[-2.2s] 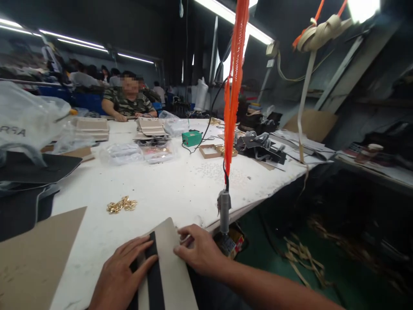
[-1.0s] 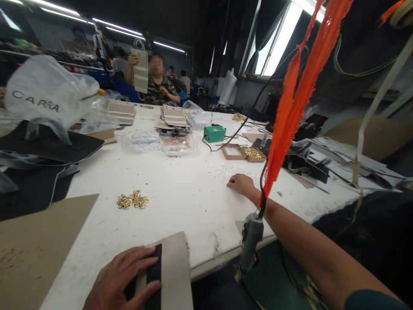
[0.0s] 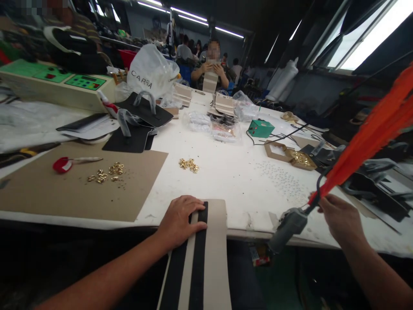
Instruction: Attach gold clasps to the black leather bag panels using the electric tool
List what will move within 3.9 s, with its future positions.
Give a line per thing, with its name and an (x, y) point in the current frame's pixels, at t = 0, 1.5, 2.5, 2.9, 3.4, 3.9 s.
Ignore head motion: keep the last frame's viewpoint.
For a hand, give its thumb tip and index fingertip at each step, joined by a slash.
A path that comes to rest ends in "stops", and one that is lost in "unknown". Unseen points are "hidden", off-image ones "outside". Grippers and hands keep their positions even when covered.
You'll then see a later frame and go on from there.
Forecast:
black leather bag panel with striped beige backing: (199, 258) (194, 276) stops
gray electric screwdriver: (287, 230) (287, 230) (262, 205) (231, 187) (227, 186) (223, 185)
small silver washer: hidden (205, 207) (202, 215) stops
right hand: (314, 194)/(310, 198) (207, 214)/(207, 218) (246, 204)/(249, 203) (207, 188)/(213, 194) (202, 189)/(209, 196) (197, 194)/(205, 199)

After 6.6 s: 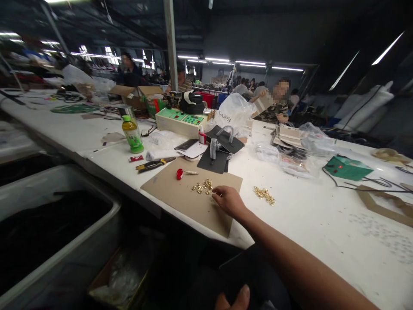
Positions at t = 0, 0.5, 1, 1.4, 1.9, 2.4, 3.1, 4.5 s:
black leather bag panel with striped beige backing: hidden hidden hidden (276, 283) outside outside outside outside
gold clasp: hidden (208, 192) (235, 199) (297, 288) outside outside outside hidden
right hand: (214, 196)/(212, 193) (208, 194)/(209, 194) (237, 202)/(237, 202) (305, 294)/(307, 298) outside outside outside (354, 297)/(336, 285)

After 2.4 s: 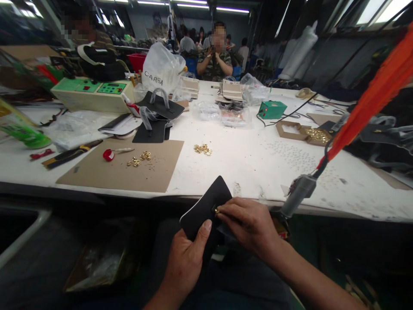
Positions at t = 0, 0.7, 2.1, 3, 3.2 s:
black leather bag panel with striped beige backing: (205, 217) (204, 216) (225, 227) (223, 215) (221, 209)
small silver washer: hidden hidden (225, 252) (221, 240) hidden
left hand: (210, 221)/(212, 213) (212, 228)/(212, 220) (221, 193)/(217, 184) (216, 188)/(218, 180) (216, 188)/(218, 183)
right hand: (221, 215)/(216, 214) (219, 219)/(212, 209) (229, 197)/(225, 195) (222, 187)/(221, 187) (236, 169)/(238, 171)

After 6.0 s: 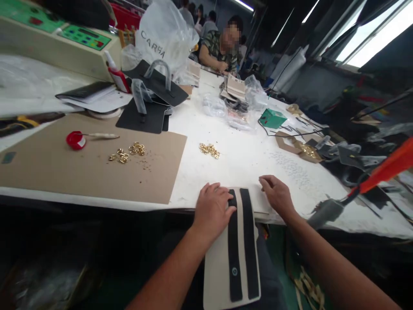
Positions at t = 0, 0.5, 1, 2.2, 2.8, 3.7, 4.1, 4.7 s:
gray electric screwdriver: (325, 214) (325, 214) (325, 214) (326, 193) (284, 173) (275, 174) (300, 171) (317, 214)
right hand: (258, 181)/(257, 182) (238, 200)/(236, 203) (237, 200)/(237, 202) (298, 192)/(293, 198) (252, 176)/(251, 185) (244, 180)/(249, 186) (266, 179)/(262, 184) (293, 232)/(309, 218)

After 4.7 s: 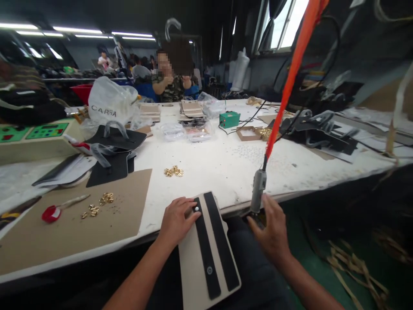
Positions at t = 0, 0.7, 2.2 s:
black leather bag panel with striped beige backing: (206, 251) (204, 200) (198, 213)
gold clasp: hidden (205, 167) (191, 188)
left hand: (198, 211)/(198, 204) (194, 212)/(199, 206) (201, 222)/(201, 220)
right hand: (250, 216)/(256, 198) (217, 190)/(217, 185) (208, 232)/(207, 233)

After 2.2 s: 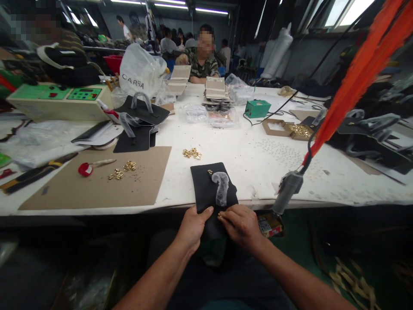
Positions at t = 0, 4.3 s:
black leather bag panel with striped beige backing: (214, 198) (166, 117)
left hand: (217, 208)/(215, 205) (156, 175)/(178, 174)
right hand: (222, 218)/(220, 219) (156, 127)/(160, 127)

